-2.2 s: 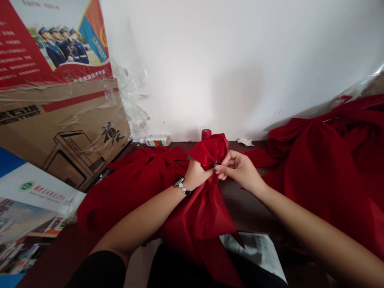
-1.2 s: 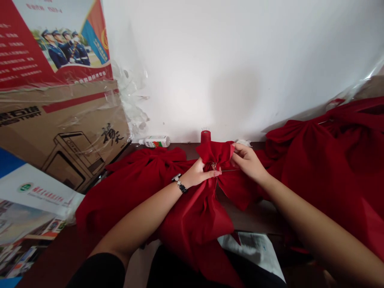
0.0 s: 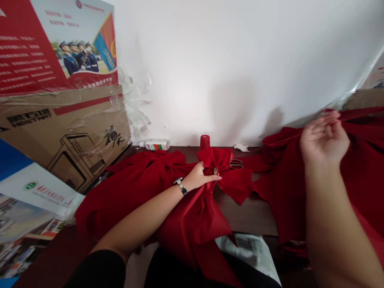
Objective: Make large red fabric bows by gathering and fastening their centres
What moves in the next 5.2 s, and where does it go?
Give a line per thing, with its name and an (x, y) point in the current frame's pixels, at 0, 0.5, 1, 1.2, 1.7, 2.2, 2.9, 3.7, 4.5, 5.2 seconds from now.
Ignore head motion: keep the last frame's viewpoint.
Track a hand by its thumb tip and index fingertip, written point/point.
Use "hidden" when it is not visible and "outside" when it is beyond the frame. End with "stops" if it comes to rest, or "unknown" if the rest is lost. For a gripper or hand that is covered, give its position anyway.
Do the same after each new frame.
silver metal clip: (215, 171) (215, 170) (215, 169) (215, 170) (214, 168) (209, 166) (209, 172) (210, 163) (213, 167) (213, 168)
left hand: (222, 178)/(218, 172) (221, 176)/(217, 167) (220, 176)/(219, 163) (221, 178)/(220, 164) (220, 175)/(218, 162) (217, 171)/(213, 165) (215, 183)/(211, 170) (216, 169)/(211, 158) (218, 174)/(214, 165) (219, 175)/(215, 168)
right hand: (330, 119)/(317, 124) (368, 128)/(366, 129) (229, 163)/(225, 160) (221, 167)/(217, 169) (220, 169)/(217, 169) (254, 137)/(253, 135) (268, 140)/(265, 137) (229, 156)/(228, 159) (226, 159)/(227, 160) (226, 161)/(224, 161)

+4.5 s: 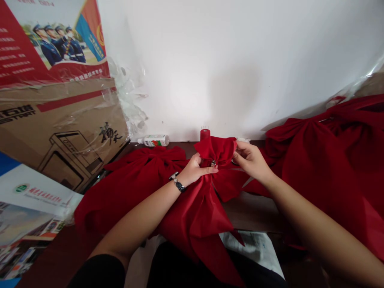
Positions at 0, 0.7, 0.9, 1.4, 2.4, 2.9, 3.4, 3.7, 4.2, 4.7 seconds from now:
right hand: (228, 155)/(229, 156) (228, 157)/(225, 156) (227, 157)/(225, 158) (226, 160)/(226, 163) stops

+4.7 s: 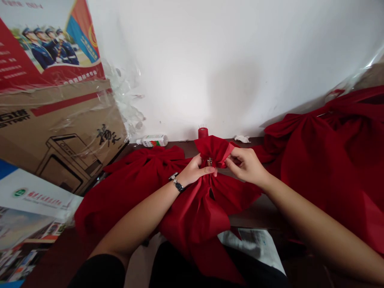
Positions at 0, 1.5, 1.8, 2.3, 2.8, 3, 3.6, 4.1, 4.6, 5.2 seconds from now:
silver metal clip: (210, 162) hidden hidden hidden hidden (210, 151) (196, 153) (211, 154) stops
left hand: (216, 169)/(215, 163) (218, 165)/(215, 152) (219, 165)/(212, 154) (219, 165)/(214, 157) (217, 164)/(212, 157) (212, 157)/(205, 150) (196, 148)/(194, 148) (211, 158)/(202, 151) (211, 161)/(205, 154) (210, 162)/(204, 153)
right hand: (226, 160)/(229, 166) (217, 162)/(214, 163) (218, 163)/(214, 166) (216, 167)/(213, 161) (217, 167)/(213, 171) (205, 184)/(206, 188) (266, 265)/(256, 266) (215, 161)/(214, 157) (213, 168)/(210, 162) (214, 168)/(210, 164)

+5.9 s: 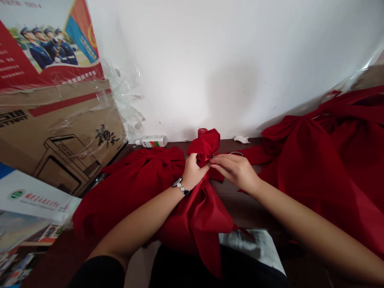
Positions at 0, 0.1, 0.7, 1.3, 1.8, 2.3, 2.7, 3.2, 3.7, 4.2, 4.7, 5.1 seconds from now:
left hand: (211, 163)/(205, 155) (211, 163)/(205, 155) (211, 164)/(205, 157) (212, 164)/(204, 157) (211, 164)/(205, 158) (214, 165)/(209, 158) (215, 166)/(209, 160) (214, 165)/(208, 159) (214, 166)/(208, 159) (214, 167)/(208, 159) (217, 167)/(208, 157) (218, 168)/(210, 156)
right hand: (215, 167)/(210, 164) (215, 167)/(210, 164) (214, 167)/(210, 164) (214, 166)/(214, 165) (215, 166)/(216, 169) (218, 163)/(225, 173) (218, 163)/(226, 171) (219, 164)/(226, 172) (218, 164)/(223, 172) (219, 162)/(223, 171) (217, 166)/(224, 174) (217, 167)/(224, 177)

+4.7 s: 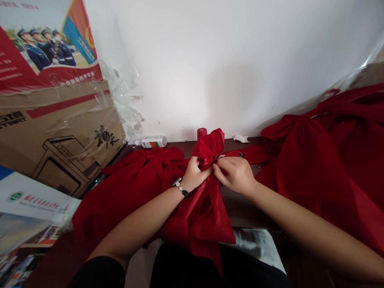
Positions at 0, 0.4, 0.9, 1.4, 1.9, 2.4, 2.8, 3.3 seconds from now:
silver metal clip: (216, 159) (217, 160) (215, 160) (214, 166) (212, 169) (213, 169) (217, 169) (218, 170)
left hand: (216, 166)/(207, 156) (217, 168)/(210, 156) (215, 166)/(209, 154) (213, 168)/(212, 158) (213, 170)/(217, 167) (211, 172)/(218, 166) (210, 168)/(217, 158) (213, 171)/(215, 156)
right hand: (216, 165)/(223, 174) (217, 167)/(223, 177) (215, 167)/(226, 174) (218, 158)/(219, 155) (220, 158)/(225, 160) stops

